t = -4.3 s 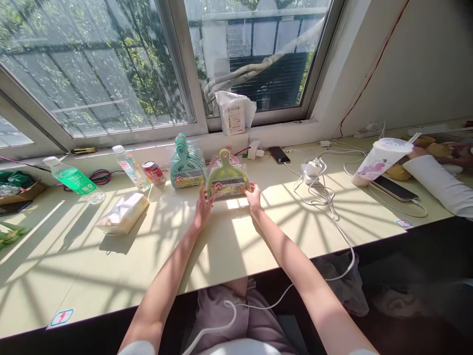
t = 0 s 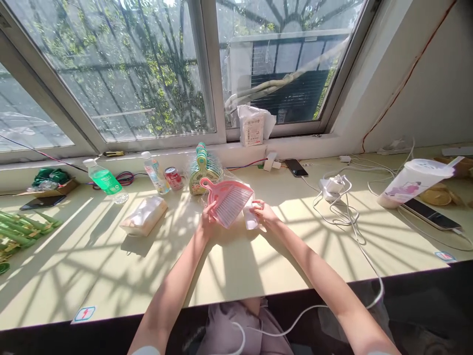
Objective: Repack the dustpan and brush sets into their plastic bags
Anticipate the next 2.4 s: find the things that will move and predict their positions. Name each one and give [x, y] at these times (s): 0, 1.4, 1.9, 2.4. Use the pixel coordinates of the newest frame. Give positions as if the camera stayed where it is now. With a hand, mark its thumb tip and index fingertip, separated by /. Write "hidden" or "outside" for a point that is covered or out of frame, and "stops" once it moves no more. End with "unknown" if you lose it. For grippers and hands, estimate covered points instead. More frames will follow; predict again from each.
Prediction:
pink dustpan and brush set: [228, 200] [245, 217] [258, 193] [245, 217]
clear plastic bag: [251, 216] hidden [146, 212] [146, 212]
left hand: [217, 199]/[221, 195] [225, 198]/[224, 201] [188, 195]/[182, 189] [238, 203]/[243, 206]
right hand: [251, 204]/[254, 203] [254, 212]/[252, 211] [267, 198]/[267, 197] [247, 207]/[248, 208]

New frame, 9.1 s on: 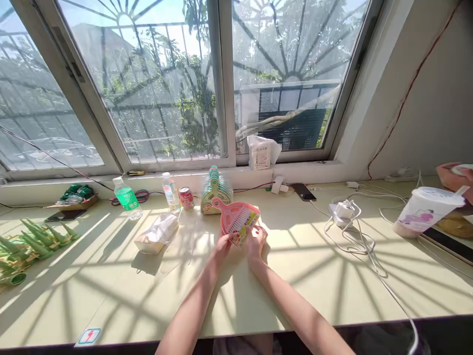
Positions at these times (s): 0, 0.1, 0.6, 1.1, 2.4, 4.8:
pink dustpan and brush set: [238, 219] [237, 221] [234, 223] [240, 222] [307, 261] [271, 220]
clear plastic bag: [170, 242] [170, 242] [170, 242] hidden [251, 236] [270, 226]
colorful paper label card: [245, 228] [242, 229] [240, 231] [246, 228] [325, 271] [277, 232]
right hand: [249, 226]/[253, 227] [247, 226]/[248, 224] [242, 227]/[241, 226] [247, 227]/[248, 225] [320, 265]/[321, 263] [275, 227]/[274, 229]

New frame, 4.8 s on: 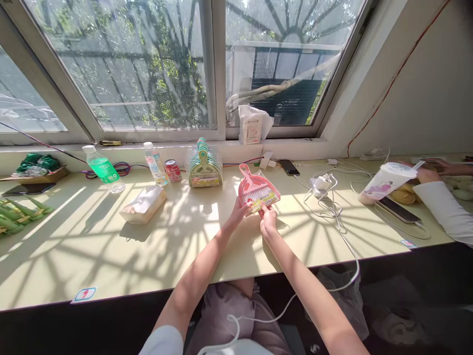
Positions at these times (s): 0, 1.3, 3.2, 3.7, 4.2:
pink dustpan and brush set: [257, 190] [252, 199] [203, 174] stops
clear plastic bag: [257, 193] [251, 201] [203, 175] stops
colorful paper label card: [262, 201] [255, 206] [204, 182] stops
left hand: [258, 199]/[247, 181] [248, 209]/[248, 206] unknown
right hand: [260, 197]/[259, 200] [264, 200]/[267, 203] [216, 180]/[221, 176] [230, 182]/[231, 181] [236, 186]/[234, 187]

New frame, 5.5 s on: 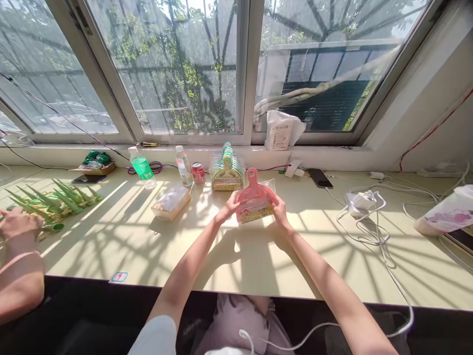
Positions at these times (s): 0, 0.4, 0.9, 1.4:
pink dustpan and brush set: [254, 200] [247, 203] [253, 201] [261, 208]
clear plastic bag: [256, 201] [249, 205] [258, 201] [267, 209]
colorful paper label card: [255, 210] [254, 214] [268, 204] [275, 213]
left hand: [248, 200]/[244, 198] [236, 195]/[238, 197] [240, 196]/[242, 200] [240, 199]/[241, 201]
right hand: [266, 196]/[263, 195] [256, 211]/[259, 215] [261, 206]/[267, 207] [272, 199]/[276, 202]

